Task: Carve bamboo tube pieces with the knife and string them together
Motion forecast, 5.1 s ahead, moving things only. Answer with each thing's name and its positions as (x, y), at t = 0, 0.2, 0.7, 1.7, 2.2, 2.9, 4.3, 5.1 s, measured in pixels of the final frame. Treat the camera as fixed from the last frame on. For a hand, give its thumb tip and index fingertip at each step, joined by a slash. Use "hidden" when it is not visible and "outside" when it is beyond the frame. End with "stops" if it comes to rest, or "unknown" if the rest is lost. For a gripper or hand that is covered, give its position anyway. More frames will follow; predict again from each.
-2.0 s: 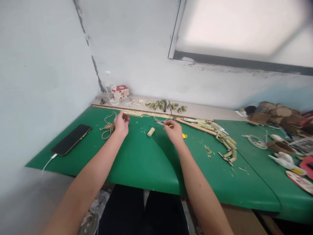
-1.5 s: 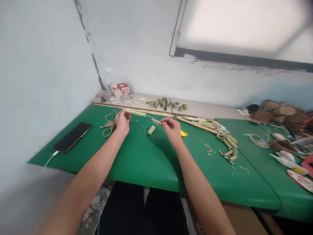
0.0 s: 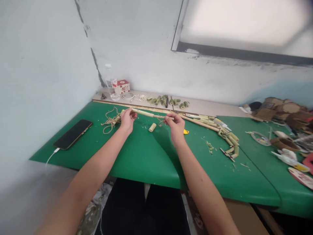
long pale bamboo tube: (143, 113) (142, 112) (147, 114) (143, 111) (151, 114) (149, 113) (144, 115) (141, 112)
thin brown wooden stick: (162, 117) (165, 117) (163, 120) (166, 115) (166, 119) (165, 119) (159, 122) (178, 120)
left hand: (132, 106)/(130, 110) (132, 105)/(130, 110) (137, 107)/(135, 110) (132, 108)/(131, 110) (139, 108)/(138, 109) (139, 108)/(137, 108) (135, 107)/(132, 110) (133, 107)/(130, 110)
right hand: (165, 117)/(166, 116) (169, 115)/(170, 115) (160, 119)/(162, 119) (173, 114)/(174, 114) (162, 117)/(165, 118) (163, 116)/(165, 117) (159, 122)/(154, 119) (188, 112)/(184, 112)

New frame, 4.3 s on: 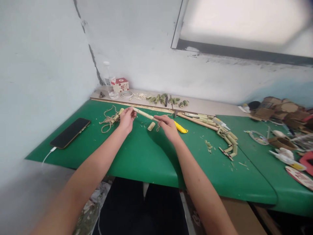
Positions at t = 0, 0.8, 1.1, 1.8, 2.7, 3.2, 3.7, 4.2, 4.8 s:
long pale bamboo tube: (143, 114) (141, 110) (141, 111) (140, 110) (138, 108) (140, 110) (143, 112) (145, 113) (146, 115)
thin brown wooden stick: (158, 121) (177, 119) (173, 124) (168, 127) (162, 130) stops
short piece of twine: (158, 128) (160, 119) (161, 119) (160, 118) (160, 117) (156, 115) (156, 116) (158, 119) (157, 121)
left hand: (134, 106)/(131, 109) (132, 105)/(129, 109) (131, 106)/(129, 109) (129, 106)/(127, 109) (127, 105)/(124, 108) (130, 104)/(128, 108) (133, 105)/(130, 108) (135, 105)/(133, 109) (137, 106)/(134, 109)
right hand: (159, 121)/(153, 118) (187, 111)/(183, 111) (175, 111)/(174, 113) (169, 114)/(167, 113) (165, 116)/(166, 113) (160, 119)/(158, 118) (158, 120)/(155, 119) (157, 121)/(155, 122) (157, 120)/(157, 123)

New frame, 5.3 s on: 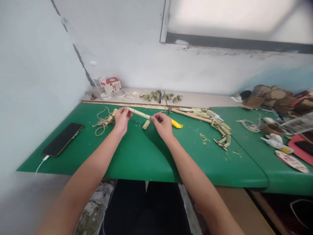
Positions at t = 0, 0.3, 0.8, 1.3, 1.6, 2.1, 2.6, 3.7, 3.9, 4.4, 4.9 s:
right hand: (152, 117)/(152, 119) (152, 116)/(151, 118) (152, 115)/(153, 118) (149, 117)/(148, 117) (152, 115)/(151, 116) (153, 114)/(153, 114) (154, 114)/(154, 115) (155, 115)/(154, 114) stops

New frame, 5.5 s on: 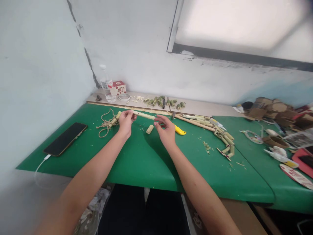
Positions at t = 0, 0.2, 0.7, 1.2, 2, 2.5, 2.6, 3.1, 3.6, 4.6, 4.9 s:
long pale bamboo tube: (144, 116) (142, 113) (139, 111) (138, 111) (139, 114) (142, 117) (142, 117) (143, 117) (138, 115) (139, 113) (140, 114)
thin brown wooden stick: (159, 131) (159, 131) (158, 130) (157, 122) (156, 122) (158, 127) (158, 127) (159, 126) (157, 124) (162, 123) (160, 125)
left hand: (133, 109)/(130, 112) (131, 108)/(127, 112) (126, 107)/(124, 111) (127, 107)/(124, 111) (128, 107)/(125, 111) (132, 108)/(129, 111) (133, 108)/(130, 112) (133, 108)/(130, 111) (127, 107)/(125, 110) (128, 107)/(125, 111) (130, 107)/(127, 111)
right hand: (155, 122)/(155, 116) (160, 120)/(159, 115) (160, 132)/(160, 132) (158, 125)/(157, 126) (157, 125)/(155, 123) (154, 126)/(153, 125) (153, 126)/(153, 125) (153, 124)/(154, 124) (157, 124)/(157, 122) (156, 126)/(157, 124) (153, 126)/(153, 126)

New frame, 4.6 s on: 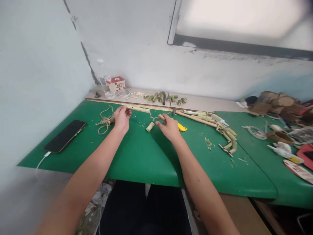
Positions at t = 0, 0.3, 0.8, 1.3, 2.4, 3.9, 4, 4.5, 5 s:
long pale bamboo tube: (138, 109) (140, 110) (141, 110) (141, 111) (145, 113) stops
left hand: (127, 103)/(124, 107) (129, 104)/(126, 107) (129, 104)/(126, 107) (130, 104)/(127, 107) (135, 104)/(132, 108) stops
right hand: (156, 122)/(158, 120) (154, 122)/(153, 122) (156, 119)/(153, 121) (155, 120)/(158, 127) (156, 118)/(161, 123) (156, 117)/(157, 120) stops

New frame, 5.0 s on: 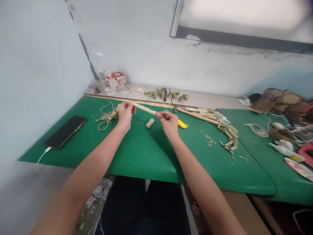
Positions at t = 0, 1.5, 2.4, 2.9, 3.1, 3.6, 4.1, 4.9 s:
thin brown wooden stick: (166, 116) (168, 115) (164, 118) (165, 116) (166, 116) (169, 116) (173, 112) (166, 115)
right hand: (156, 113)/(156, 117) (156, 113)/(158, 115) (157, 114)/(159, 120) (158, 114)/(160, 121) (157, 114)/(160, 119) (176, 104)/(165, 110) (173, 105)/(166, 110) (156, 112)/(156, 112)

